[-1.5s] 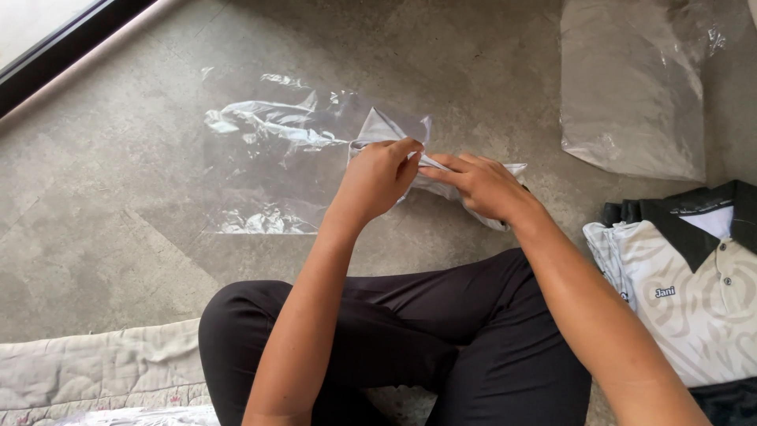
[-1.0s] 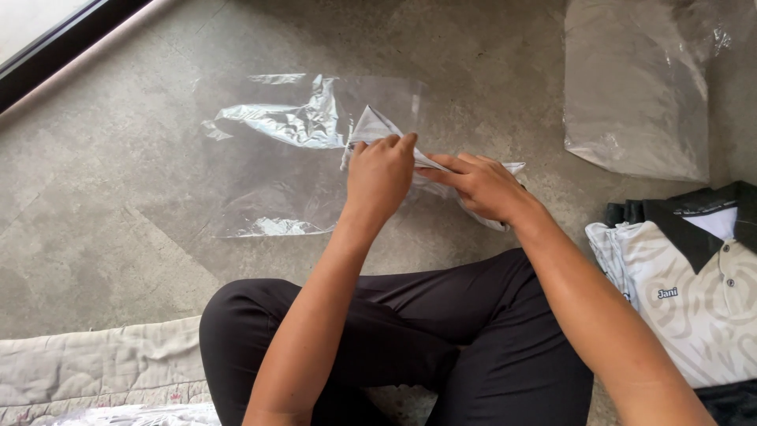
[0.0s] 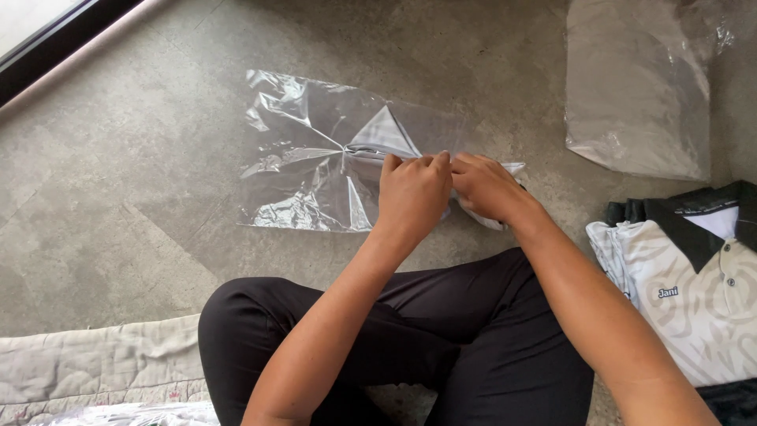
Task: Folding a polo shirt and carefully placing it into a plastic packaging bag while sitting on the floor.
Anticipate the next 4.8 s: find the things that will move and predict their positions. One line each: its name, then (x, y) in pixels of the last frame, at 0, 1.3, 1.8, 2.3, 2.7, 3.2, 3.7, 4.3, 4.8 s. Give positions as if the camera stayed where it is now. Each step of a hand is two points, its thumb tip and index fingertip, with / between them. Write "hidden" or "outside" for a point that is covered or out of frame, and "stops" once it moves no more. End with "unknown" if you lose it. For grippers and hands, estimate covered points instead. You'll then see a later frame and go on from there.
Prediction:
folded grey polo shirt with black collar: (426, 172) (420, 175) (415, 173) (416, 173) (416, 173) (411, 176) (407, 178) stops
clear plastic packaging bag: (347, 156) (368, 160) (379, 159) (381, 158) (381, 159) (379, 160) (374, 168) (372, 174) (371, 175)
left hand: (444, 169)/(445, 157) (491, 188)/(490, 188) (509, 201)/(504, 207) (509, 201)/(508, 201) (510, 200)/(502, 206) (503, 197)/(495, 202) (487, 197)/(484, 200) (494, 205)/(480, 200) (425, 191)/(410, 195)
right hand: (458, 188)/(460, 188) (439, 184)/(418, 177) (434, 184)/(409, 171) (438, 183)/(404, 173) (438, 182)/(393, 179) (422, 216)/(406, 171) (413, 211)/(401, 183) (411, 198)/(398, 154) (433, 194)/(417, 164)

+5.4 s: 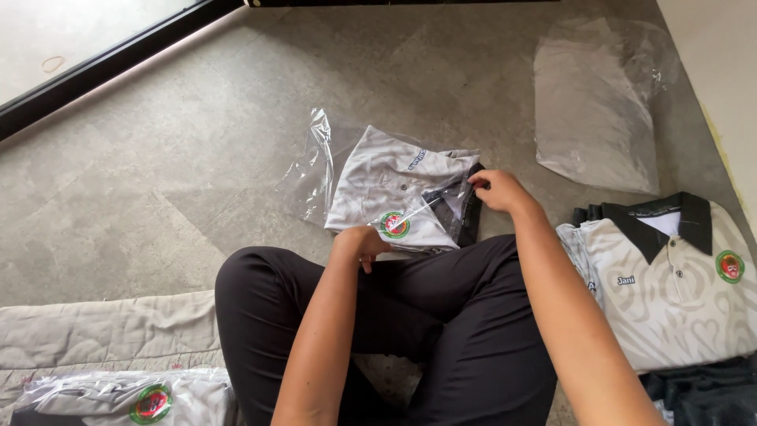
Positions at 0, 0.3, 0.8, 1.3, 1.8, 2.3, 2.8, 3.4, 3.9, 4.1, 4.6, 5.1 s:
folded grey polo shirt with black collar: (405, 193) (404, 192) (412, 194) (416, 183) (404, 166) (396, 158) (392, 154) (387, 153) (383, 145) (382, 141) (381, 124) (376, 109)
clear plastic packaging bag: (374, 183) (373, 181) (381, 182) (388, 168) (391, 134) (390, 128) (384, 126) (382, 126) (376, 118) (375, 117) (379, 119) (376, 112)
left hand: (392, 248)/(370, 261) (387, 245)/(374, 249) (395, 241)/(380, 254) (404, 212)/(381, 218) (370, 173)/(346, 156) (413, 211)/(396, 184) (394, 189)/(391, 187) (397, 194)/(395, 189) (396, 198)/(398, 191) (398, 200)/(399, 192) (406, 206)/(407, 199) (412, 199)/(414, 194)
right hand: (478, 193)/(470, 183) (468, 198)/(452, 171) (473, 153)/(475, 141) (481, 169)/(488, 156) (469, 181)/(473, 179) (469, 185)/(473, 180) (419, 240)/(412, 209) (392, 219)/(398, 189) (380, 199)/(375, 169) (378, 196)/(372, 165) (366, 185)/(375, 151) (364, 163)/(370, 132)

